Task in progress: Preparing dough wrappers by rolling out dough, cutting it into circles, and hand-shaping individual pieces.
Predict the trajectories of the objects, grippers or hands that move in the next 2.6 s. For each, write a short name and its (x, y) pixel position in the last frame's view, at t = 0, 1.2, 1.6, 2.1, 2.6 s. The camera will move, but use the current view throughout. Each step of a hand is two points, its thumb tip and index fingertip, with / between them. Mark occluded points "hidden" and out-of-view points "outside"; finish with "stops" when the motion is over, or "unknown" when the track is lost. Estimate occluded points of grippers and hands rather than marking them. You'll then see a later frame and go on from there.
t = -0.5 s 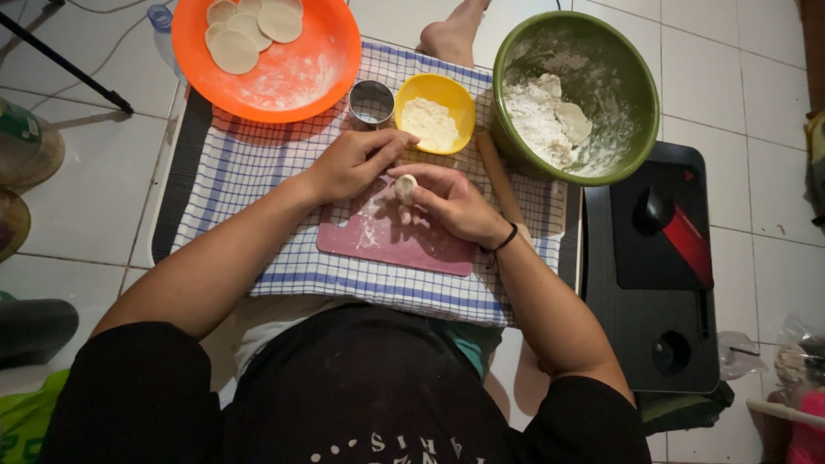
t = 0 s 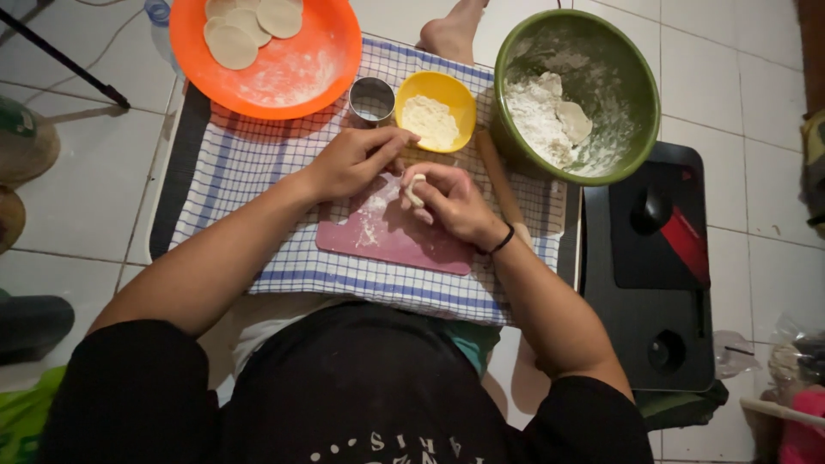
right hand: (412, 184)/(398, 181) (414, 185)/(406, 188) (405, 194)/(393, 159) (410, 196)/(399, 165) (405, 206)/(395, 174)

